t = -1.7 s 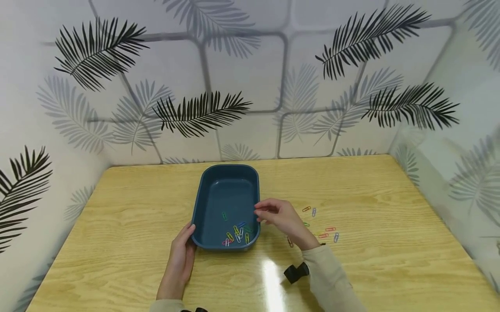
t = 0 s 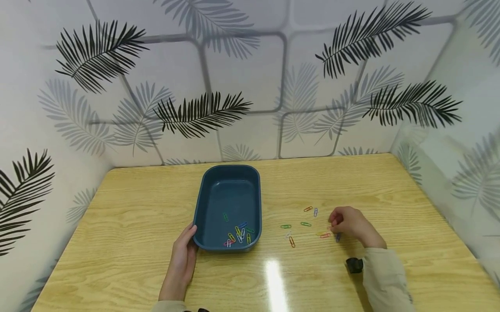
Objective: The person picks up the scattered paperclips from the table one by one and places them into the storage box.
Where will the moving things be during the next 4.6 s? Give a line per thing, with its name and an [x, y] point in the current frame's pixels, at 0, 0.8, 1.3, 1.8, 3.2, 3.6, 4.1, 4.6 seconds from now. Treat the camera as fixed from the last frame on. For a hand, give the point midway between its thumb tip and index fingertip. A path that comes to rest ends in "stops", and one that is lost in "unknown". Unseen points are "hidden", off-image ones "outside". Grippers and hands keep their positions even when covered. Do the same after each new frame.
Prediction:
pinkish-red paperclip: [330, 228] [310, 212] [280, 206] [254, 224] [245, 241] stops
right hand: [325, 221] [307, 207] [279, 204] [254, 214] [255, 209] [273, 209] [287, 210] [284, 227]

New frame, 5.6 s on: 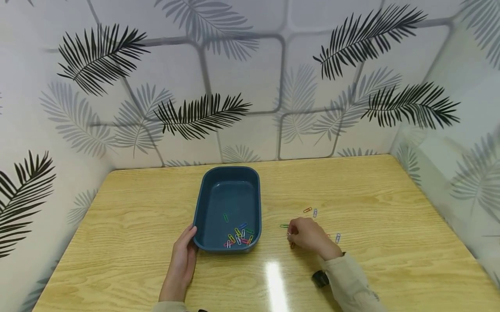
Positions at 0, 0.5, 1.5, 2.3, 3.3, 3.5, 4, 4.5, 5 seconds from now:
white paperclip: [290, 233] [286, 226] [256, 211] [248, 219] [240, 239] [240, 239] hidden hidden hidden
right hand: [287, 230] [285, 222] [256, 207] [248, 211] [252, 209] [260, 209] [286, 219] [290, 235] [293, 235]

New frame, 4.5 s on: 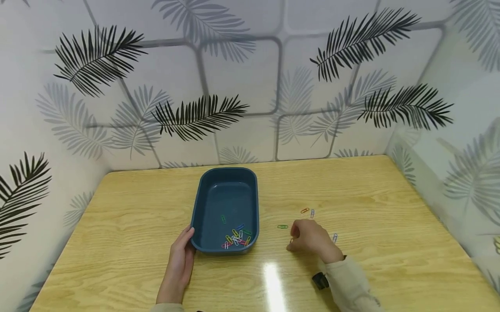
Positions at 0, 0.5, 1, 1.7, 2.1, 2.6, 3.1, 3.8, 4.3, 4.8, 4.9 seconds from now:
red paperclip: [291, 242] [293, 241] [296, 237] [278, 221] [258, 216] [237, 223] [237, 223] [214, 247] stops
right hand: [288, 236] [291, 235] [293, 231] [278, 214] [259, 209] [240, 217] [240, 217] [240, 213] [260, 212] [306, 211] [316, 213]

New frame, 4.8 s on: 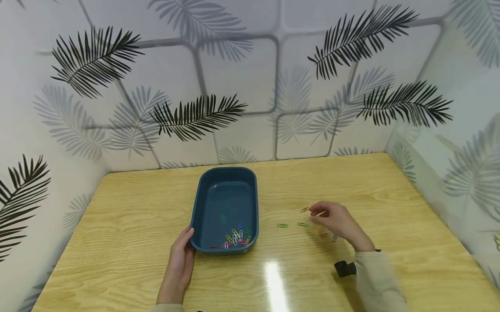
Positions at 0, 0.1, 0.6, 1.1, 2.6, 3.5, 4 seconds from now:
blue paperclip: [334, 238] [334, 238] [335, 235] [336, 235] [238, 213] [234, 214] [223, 228]
right hand: [306, 210] [316, 212] [328, 227] [330, 227] [240, 207] [235, 206] [240, 204]

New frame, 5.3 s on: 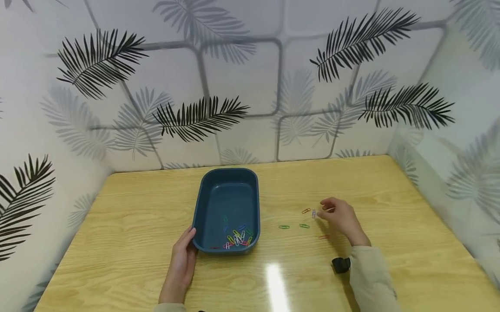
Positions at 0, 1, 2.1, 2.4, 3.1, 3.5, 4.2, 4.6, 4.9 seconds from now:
light blue paperclip: [314, 214] [317, 214] [324, 215] [314, 216] [277, 219] [252, 222] [239, 226] [241, 236] [241, 236]
right hand: [314, 204] [314, 210] [320, 211] [311, 209] [276, 212] [254, 215] [240, 219] stops

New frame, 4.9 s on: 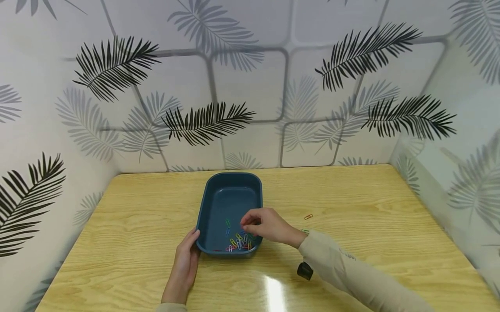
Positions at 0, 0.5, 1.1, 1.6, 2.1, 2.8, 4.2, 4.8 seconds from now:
green paperclip: [305, 231] [305, 231] [305, 231] [305, 231] [305, 231] [307, 226] [300, 215] [271, 220]
right hand: [244, 222] [246, 219] [277, 202] [301, 202] [302, 216] [303, 220] [296, 206] [270, 213]

